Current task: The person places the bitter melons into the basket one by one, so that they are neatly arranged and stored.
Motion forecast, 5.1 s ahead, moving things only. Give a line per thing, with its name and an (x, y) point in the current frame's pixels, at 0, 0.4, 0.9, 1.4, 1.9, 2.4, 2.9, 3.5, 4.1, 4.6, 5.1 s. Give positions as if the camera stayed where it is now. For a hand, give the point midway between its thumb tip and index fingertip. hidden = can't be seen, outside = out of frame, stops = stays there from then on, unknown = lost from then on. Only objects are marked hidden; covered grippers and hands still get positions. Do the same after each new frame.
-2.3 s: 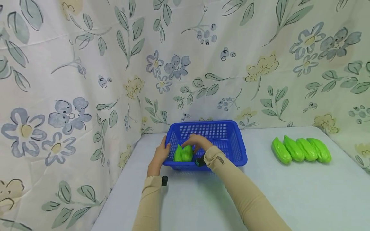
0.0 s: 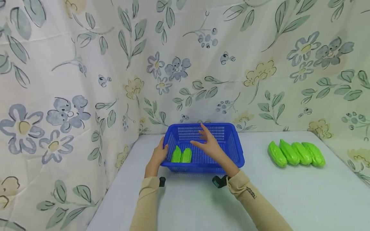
green bitter melon: (277, 155) (277, 155) (277, 155) (277, 155) (277, 155) (277, 155) (277, 155) (277, 155) (277, 155) (274, 153) (268, 153)

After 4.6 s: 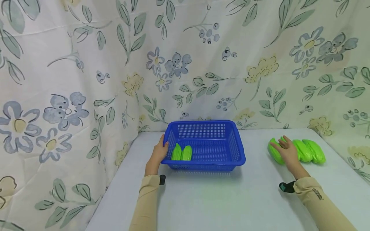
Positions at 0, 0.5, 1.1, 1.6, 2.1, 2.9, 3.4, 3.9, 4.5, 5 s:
green bitter melon: (276, 151) (270, 151) (267, 150) (268, 150) (268, 149) (267, 142) (262, 136) (255, 129) (245, 123) (235, 120)
right hand: (280, 139) (275, 142) (270, 144) unknown

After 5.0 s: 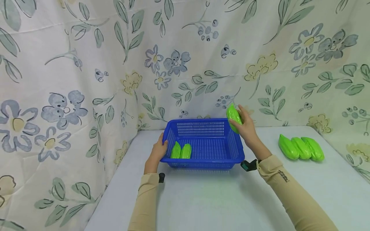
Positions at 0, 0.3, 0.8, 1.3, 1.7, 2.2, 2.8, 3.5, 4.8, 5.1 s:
green bitter melon: (234, 118) (228, 117) (221, 116) (213, 117) (208, 117) (203, 120) (198, 124) (197, 132) (197, 142) (197, 145)
right hand: (235, 112) (229, 111) (222, 111) (214, 110) (208, 111) (203, 114) (199, 117) (196, 126) (194, 136) (192, 140)

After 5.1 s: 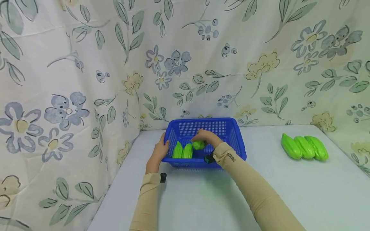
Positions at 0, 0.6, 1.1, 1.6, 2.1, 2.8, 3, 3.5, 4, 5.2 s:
right hand: (193, 140) (192, 143) (192, 143) (193, 141) (195, 141) (196, 142) (196, 141) (199, 138) (206, 134) (243, 133)

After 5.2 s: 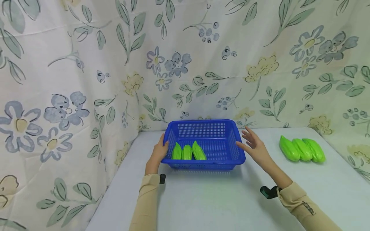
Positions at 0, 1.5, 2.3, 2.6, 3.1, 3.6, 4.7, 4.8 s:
green bitter melon: (290, 149) (290, 149) (287, 147) (285, 146) (280, 146) (280, 146) (263, 135) (261, 134)
right hand: (243, 135) (285, 138) (292, 140) (289, 140) (284, 145) (285, 145) (269, 134) (267, 133)

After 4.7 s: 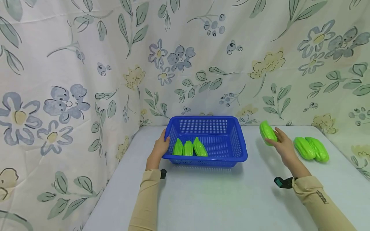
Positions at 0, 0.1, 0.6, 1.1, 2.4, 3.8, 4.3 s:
green bitter melon: (268, 133) (266, 132) (257, 127) hidden hidden (208, 137) (208, 141)
right hand: (273, 132) (270, 131) (262, 126) unknown

